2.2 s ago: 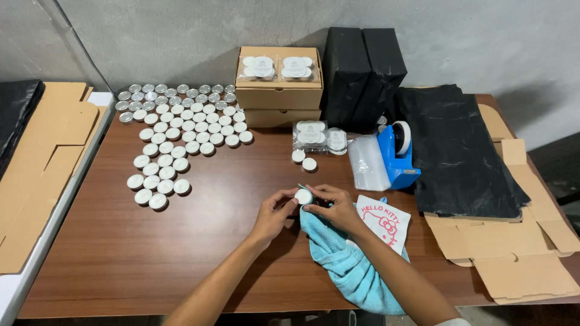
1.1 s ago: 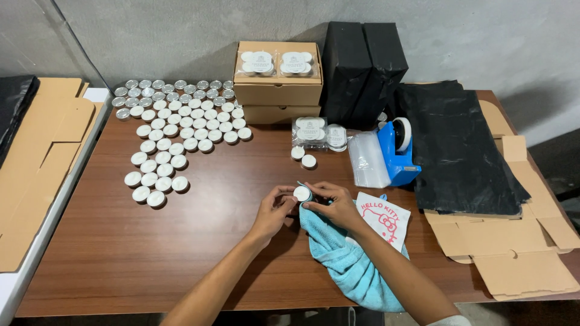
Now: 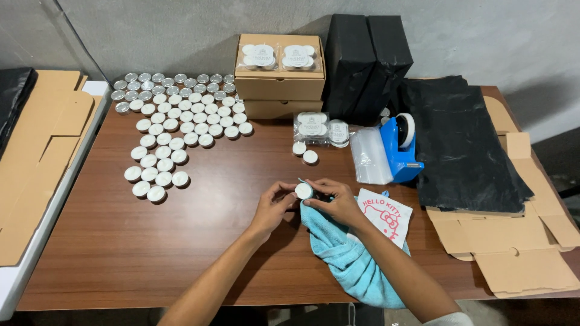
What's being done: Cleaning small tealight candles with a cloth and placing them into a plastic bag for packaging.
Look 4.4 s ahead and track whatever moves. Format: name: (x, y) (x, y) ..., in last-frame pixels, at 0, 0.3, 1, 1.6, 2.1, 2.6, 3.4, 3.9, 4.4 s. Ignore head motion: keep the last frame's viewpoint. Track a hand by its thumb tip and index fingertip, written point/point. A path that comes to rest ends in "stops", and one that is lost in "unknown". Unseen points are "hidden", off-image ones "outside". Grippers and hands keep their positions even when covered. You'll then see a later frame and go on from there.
white tealight candle: (304, 190) (304, 189) (307, 193) (304, 190) (293, 184) (301, 162) stops
white tealight candle: (180, 178) (180, 178) (180, 178) (180, 178) (180, 178) (180, 178) (262, 176) (296, 186) (305, 191)
left hand: (298, 194)/(297, 188) (302, 197)/(298, 185) (307, 202)/(303, 185) (305, 198)/(300, 185) (290, 194)/(284, 187) (292, 197)/(289, 183) (270, 183)/(263, 168) (295, 199)/(288, 183) (302, 200)/(298, 187)
right hand: (303, 202)/(304, 180) (306, 199)/(306, 180) (311, 192)/(305, 180) (312, 191)/(308, 184) (312, 195)/(308, 186) (311, 195)/(306, 187) (310, 196)/(304, 188) (315, 190)/(309, 177) (325, 192)/(313, 174)

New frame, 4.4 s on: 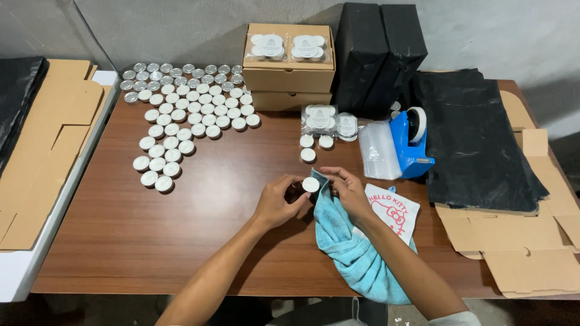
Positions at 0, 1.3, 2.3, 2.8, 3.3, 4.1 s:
right hand: (332, 186)/(319, 167) (315, 197)/(311, 176) (315, 196)/(312, 184) (312, 200)/(309, 180) (311, 201)/(309, 181) (316, 193)/(315, 179)

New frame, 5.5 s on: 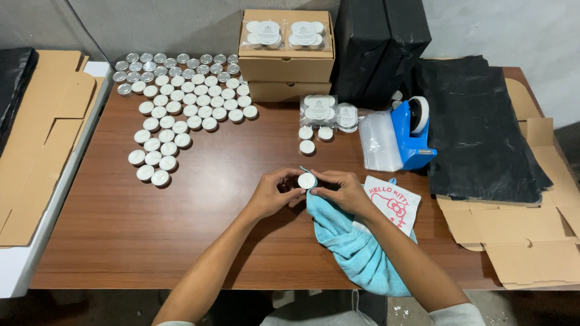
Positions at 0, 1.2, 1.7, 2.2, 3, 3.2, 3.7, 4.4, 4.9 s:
right hand: (311, 191)/(309, 172) (311, 193)/(309, 174) (311, 195)/(308, 176) (316, 189)/(312, 178) (312, 191)/(311, 169) (312, 190)/(311, 171) (316, 184)/(309, 169) (335, 183)/(328, 173) (312, 197)/(312, 178)

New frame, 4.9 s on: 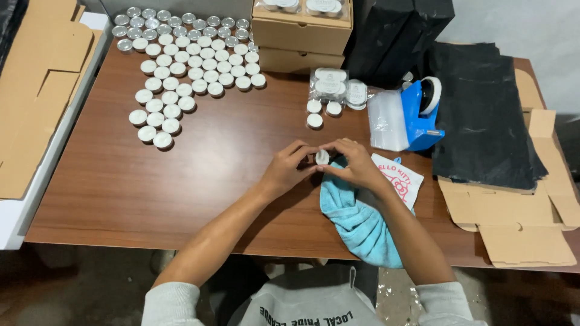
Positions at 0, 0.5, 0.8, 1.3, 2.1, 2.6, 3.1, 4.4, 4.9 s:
turquoise Hello Kitty cloth: (363, 211) (363, 211) (363, 211) (363, 208) (373, 212) (388, 212) (394, 208) stops
white tealight candle: (322, 158) (338, 136) (339, 125) stops
clear plastic bag: hidden hidden hidden hidden hidden hidden (388, 119) (390, 118) (395, 130)
left hand: (317, 166)/(317, 150) (324, 170)/(312, 150) (310, 152)/(304, 150) (305, 148)/(299, 149) stops
right hand: (318, 168)/(319, 149) (328, 142)/(334, 127) (334, 131)/(341, 123) (336, 158)/(351, 153) (337, 198)/(341, 179) (383, 175)/(380, 166) (397, 144)/(400, 145) (394, 150)/(398, 140) (423, 158)/(413, 149)

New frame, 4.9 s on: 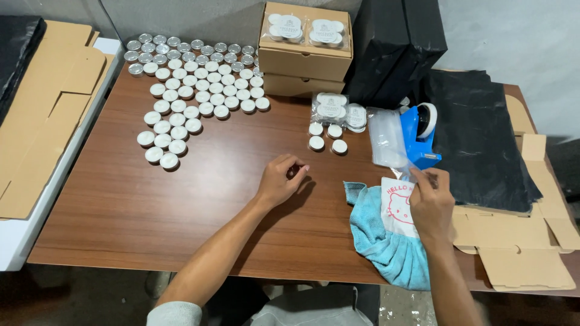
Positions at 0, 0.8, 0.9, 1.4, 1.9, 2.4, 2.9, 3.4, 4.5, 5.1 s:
white tealight candle: (316, 143) (316, 143) (316, 143) (316, 143) (316, 143) (316, 143) (316, 143) (316, 143) (344, 149) (361, 141)
white tealight candle: (339, 146) (339, 146) (339, 146) (339, 146) (340, 146) (351, 150) (316, 177) (293, 161) (296, 163) (297, 164)
clear plastic bag: (394, 154) (319, 164) (319, 160) (308, 153) (306, 153) (312, 157) (322, 165) (310, 147) stops
left hand: (308, 167)/(302, 167) (298, 163)/(307, 157) (296, 158)/(303, 152) (294, 157)/(297, 150) (290, 157)/(289, 150) (296, 160)/(298, 152) (303, 167)/(310, 162) (283, 143)/(295, 139) (295, 157)/(296, 142) (296, 160)/(297, 144)
right hand: (422, 181)/(413, 172) (333, 155)/(342, 136) (334, 158)/(341, 142) (339, 154)/(343, 152) (336, 157)/(346, 143) (349, 158)/(352, 143) (337, 176)/(334, 152) (338, 158)/(339, 149) (340, 162)/(347, 144) (356, 146)/(363, 127)

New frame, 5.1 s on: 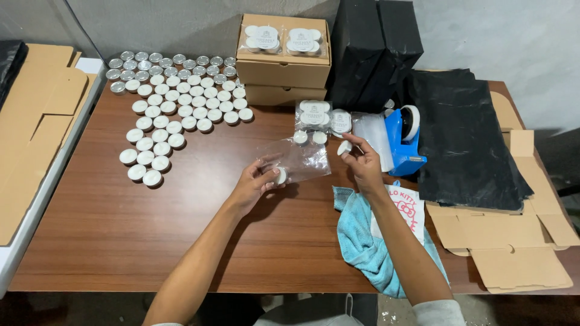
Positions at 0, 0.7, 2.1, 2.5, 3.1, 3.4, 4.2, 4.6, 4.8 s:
white tealight candle: (344, 149) (321, 170) (274, 161) (276, 161) (274, 164) (283, 171) (284, 171) (282, 170) (280, 175)
white tealight candle: (280, 176) (285, 184) (284, 179) (282, 178) (278, 181) (284, 188) stops
white tealight candle: (319, 138) (319, 138) (319, 138) (325, 158) (328, 167) (317, 180) (307, 179) (303, 179) (299, 186)
clear plastic bag: (294, 160) (302, 172) (293, 163) (295, 161) (295, 167) (304, 176) (302, 175) (301, 174) (298, 181)
left hand: (279, 172)/(280, 155) (287, 180)/(289, 162) (287, 163)/(285, 158) (283, 164)/(284, 159) (278, 171)/(287, 160) (283, 179)/(293, 167) (294, 189)/(295, 168) stops
right hand: (339, 154)/(345, 134) (325, 183)/(328, 136) (313, 171)/(318, 144) (322, 166)/(330, 158) (328, 178)/(327, 155) (320, 190)/(311, 167) (315, 186)/(308, 170) (317, 182)/(310, 165) (317, 180)/(306, 178)

